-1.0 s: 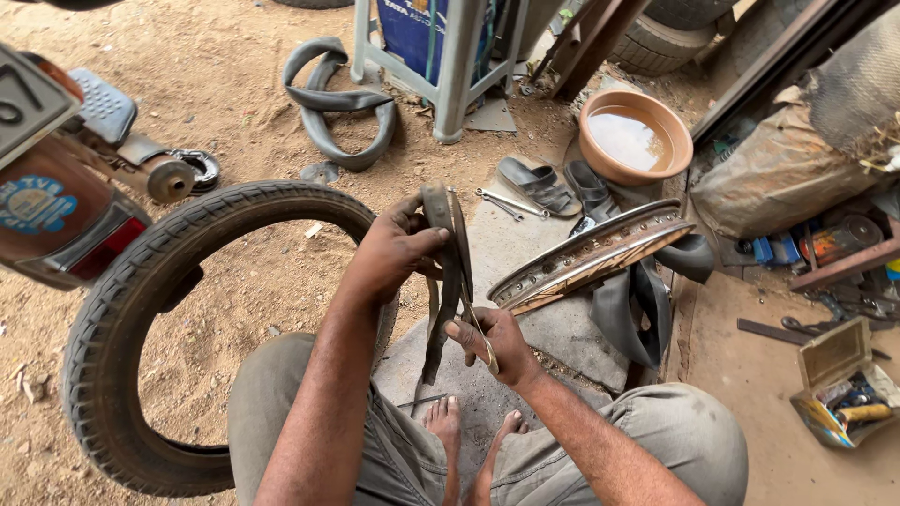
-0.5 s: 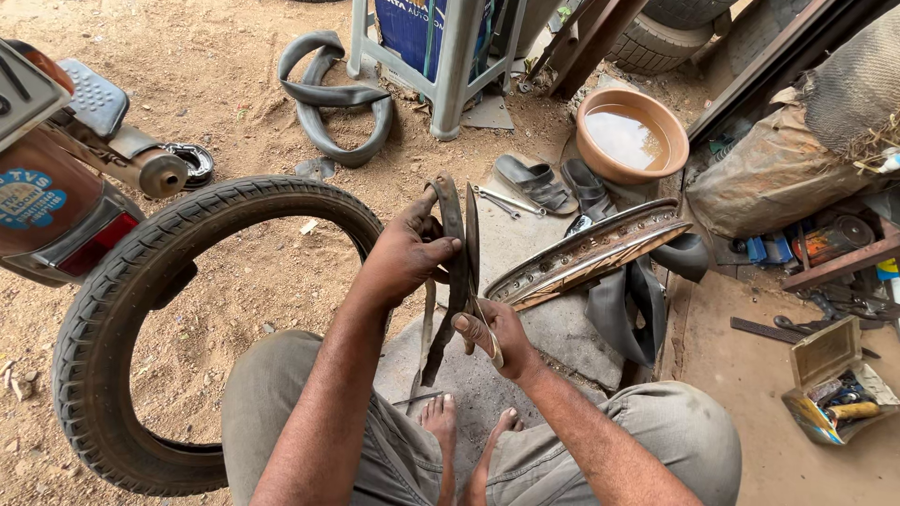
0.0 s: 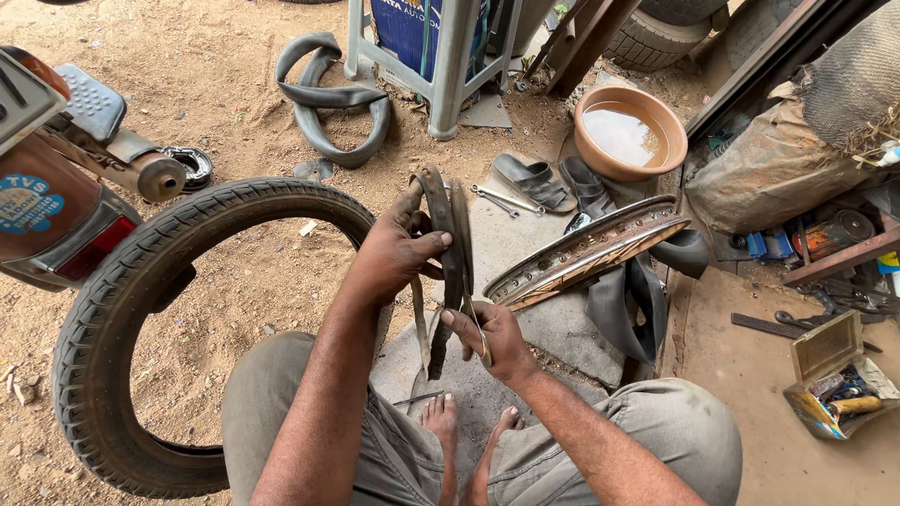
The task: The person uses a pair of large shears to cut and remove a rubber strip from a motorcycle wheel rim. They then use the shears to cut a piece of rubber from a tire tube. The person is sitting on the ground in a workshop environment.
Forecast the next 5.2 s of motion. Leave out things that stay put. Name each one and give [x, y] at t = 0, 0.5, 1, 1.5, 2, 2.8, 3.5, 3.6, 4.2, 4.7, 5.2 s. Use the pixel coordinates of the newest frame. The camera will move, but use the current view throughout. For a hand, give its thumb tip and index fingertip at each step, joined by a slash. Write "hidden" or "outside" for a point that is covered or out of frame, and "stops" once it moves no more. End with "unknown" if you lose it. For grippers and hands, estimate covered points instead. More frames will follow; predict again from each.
large metal shears: [465, 285] [486, 266] [480, 260] [488, 252] [527, 224] [459, 279] [458, 285] [458, 285] [455, 288] [452, 293] [459, 288]
black rubber strip: [446, 239] [445, 247] [434, 264] [466, 306] [439, 232] [427, 230] [435, 241] [434, 241] [431, 239] [426, 247] [439, 247]
left hand: [445, 239]/[421, 183] [438, 236]/[418, 180] [392, 197]/[388, 186] [464, 249]/[467, 231] [431, 232]/[432, 235] [426, 228]/[404, 170] [433, 230]/[402, 174] [434, 231]/[405, 175] [429, 230]/[395, 167] [426, 225]/[420, 191] [443, 238]/[425, 185]
right hand: [449, 319]/[459, 338] [453, 312]/[448, 299] [464, 327]/[463, 321] [478, 307]/[476, 303] [488, 273]/[501, 280] [456, 323]/[449, 330] [449, 327]/[448, 332] [449, 327]/[449, 332] [442, 326]/[447, 337] [440, 336]/[447, 346] [451, 331]/[455, 338]

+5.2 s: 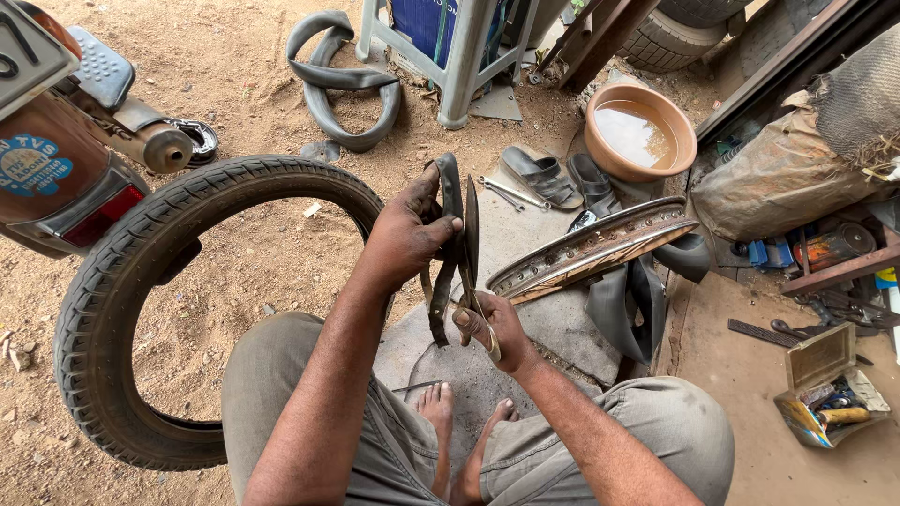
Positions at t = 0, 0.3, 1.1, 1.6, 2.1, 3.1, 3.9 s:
left hand: [456, 222]/[442, 168] [453, 223]/[438, 160] [462, 233]/[440, 170] [456, 233]/[433, 159] [438, 213]/[425, 170] [445, 220]/[432, 173] [459, 227]/[437, 167]

